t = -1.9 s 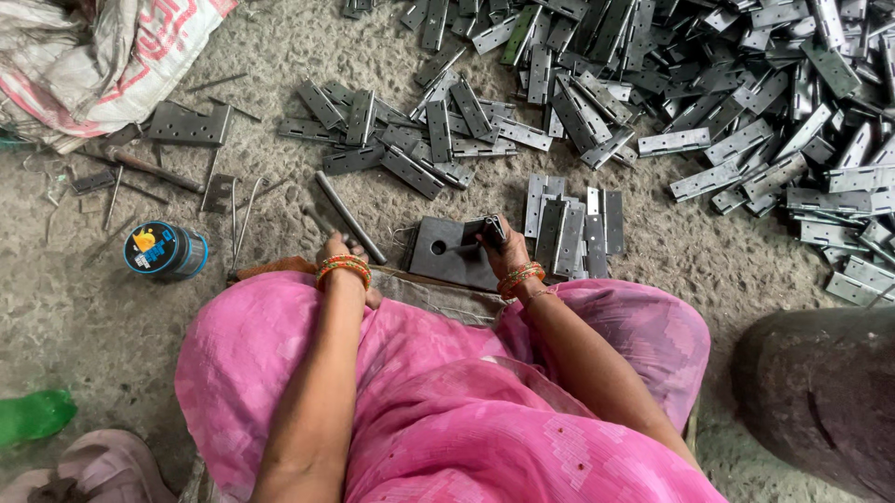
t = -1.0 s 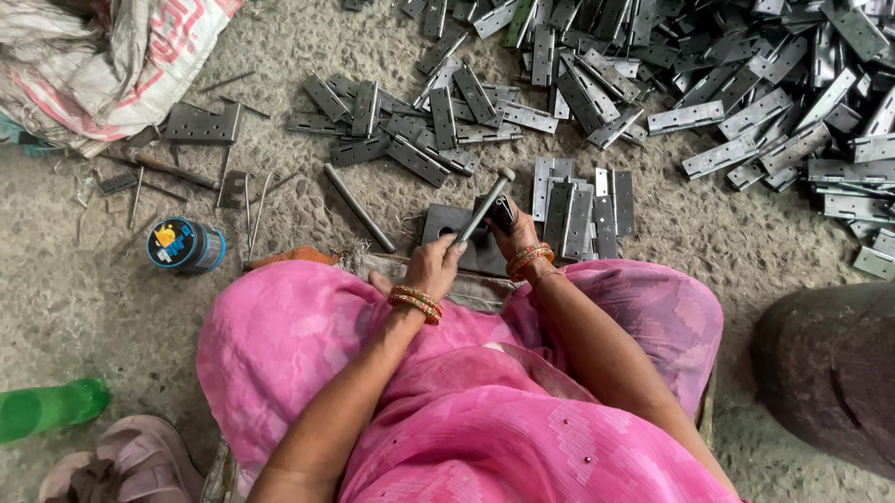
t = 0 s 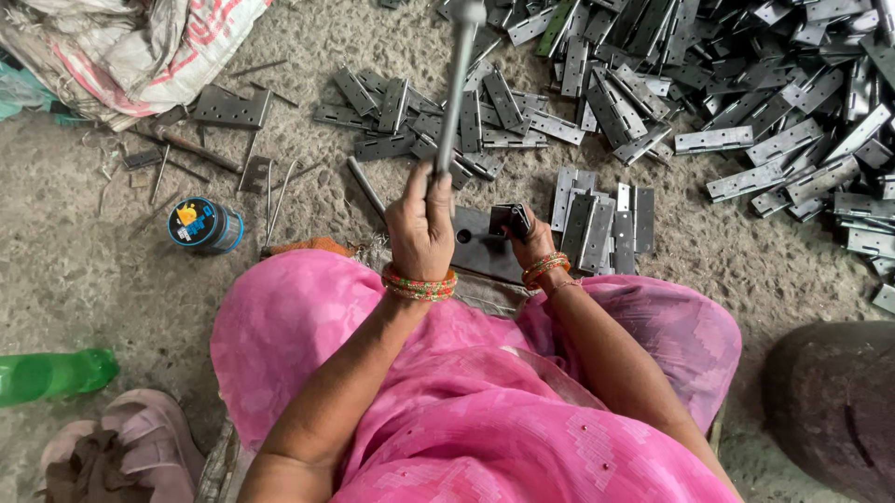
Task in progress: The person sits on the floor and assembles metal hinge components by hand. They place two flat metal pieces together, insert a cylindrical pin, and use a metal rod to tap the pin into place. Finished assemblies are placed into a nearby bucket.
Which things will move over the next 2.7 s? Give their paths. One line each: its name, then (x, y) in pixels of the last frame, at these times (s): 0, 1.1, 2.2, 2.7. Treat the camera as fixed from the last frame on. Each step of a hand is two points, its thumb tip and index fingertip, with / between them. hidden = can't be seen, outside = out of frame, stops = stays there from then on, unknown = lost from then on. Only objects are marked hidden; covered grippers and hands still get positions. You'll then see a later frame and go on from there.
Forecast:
metal rod with a thick head: (454, 98) (489, 215) (352, 218) (352, 218)
stack of metal hinges: (513, 221) (532, 210) (532, 224) (670, 248)
left hand: (446, 188)/(449, 175) (497, 223)/(492, 227) (403, 205)/(402, 196) (405, 210)/(402, 203)
right hand: (498, 220)/(505, 206) (506, 202)/(507, 183) (538, 227)/(540, 214) (710, 246)/(690, 240)

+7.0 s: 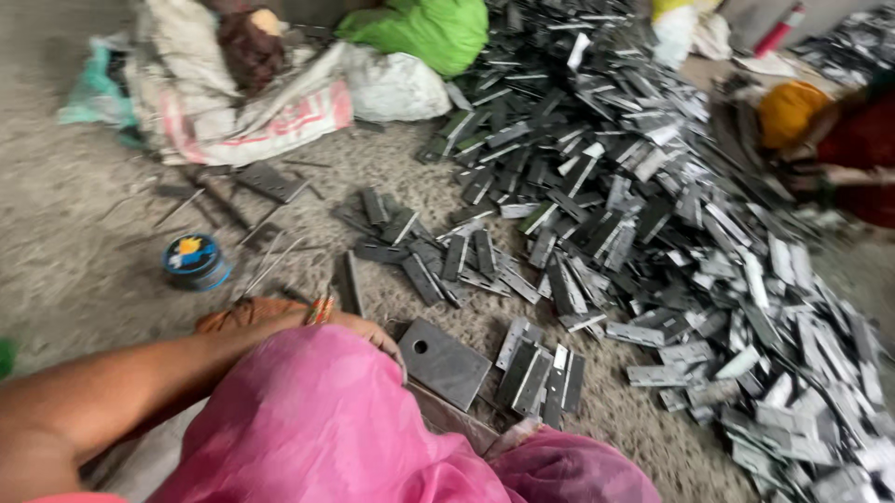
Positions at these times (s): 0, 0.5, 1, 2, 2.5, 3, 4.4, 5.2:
bunch of metal hinges: (527, 377) (527, 377) (527, 377) (531, 380) (538, 372) (803, 479) hidden hidden
left hand: (346, 351)/(367, 344) (316, 386)/(346, 392) (366, 392)/(383, 388) (374, 421)/(380, 421) (387, 407)/(393, 409) (398, 398)/(405, 402) (384, 413)/(391, 415) (372, 415)/(378, 417)

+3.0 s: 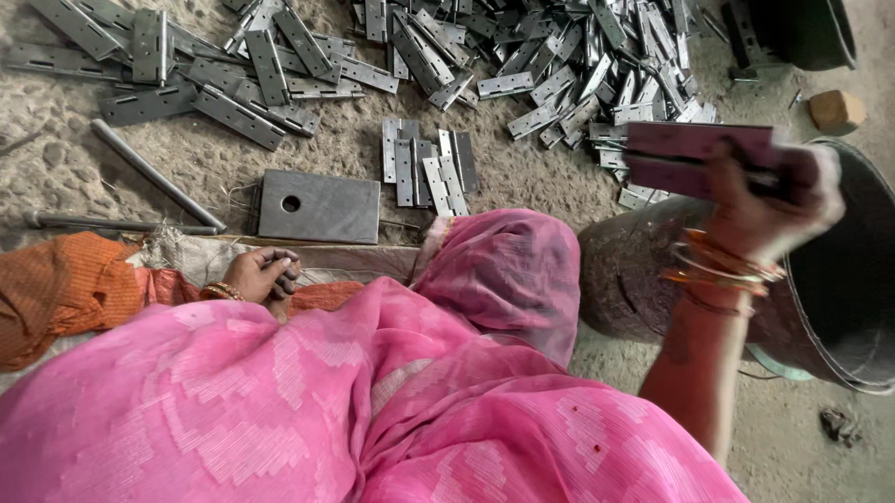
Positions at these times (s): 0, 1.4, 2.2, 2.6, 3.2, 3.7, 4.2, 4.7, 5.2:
bunch of metal hinges: (450, 173) (449, 171) (449, 166) (446, 171) (440, 142) (481, 118) (873, 203) (864, 250) hidden
left hand: (288, 258)/(298, 258) (283, 280)/(292, 277) (271, 289)/(279, 287) (272, 288)/(279, 288) (277, 279)/(286, 277) (283, 260)/(293, 260) stops
right hand: (719, 150)/(752, 164) (428, 201)/(463, 176) (448, 164)/(461, 160) (435, 183)/(461, 181) (440, 158)/(449, 147) (486, 132)/(501, 122) (851, 232)/(880, 245) (845, 263)/(873, 256) (654, 153)/(668, 142)

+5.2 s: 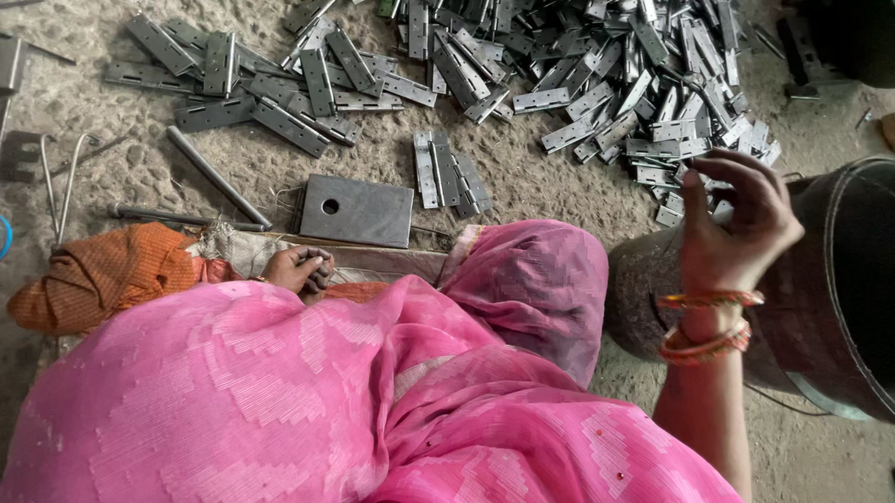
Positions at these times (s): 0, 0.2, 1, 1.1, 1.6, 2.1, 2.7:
bunch of metal hinges: (447, 173) (447, 173) (436, 188) (433, 189) (449, 199) (571, 135) hidden
left hand: (322, 256)/(330, 258) (320, 261)/(328, 261) (308, 287)/(315, 287) (306, 287)/(313, 288) (311, 280)/(318, 280) (319, 262)/(326, 261) (322, 255)/(330, 255)
right hand: (684, 168)/(697, 158) (517, 142)/(532, 119) (427, 208)/(470, 188) (426, 209)/(464, 193) (443, 204)/(458, 204) (574, 145)/(575, 147) unknown

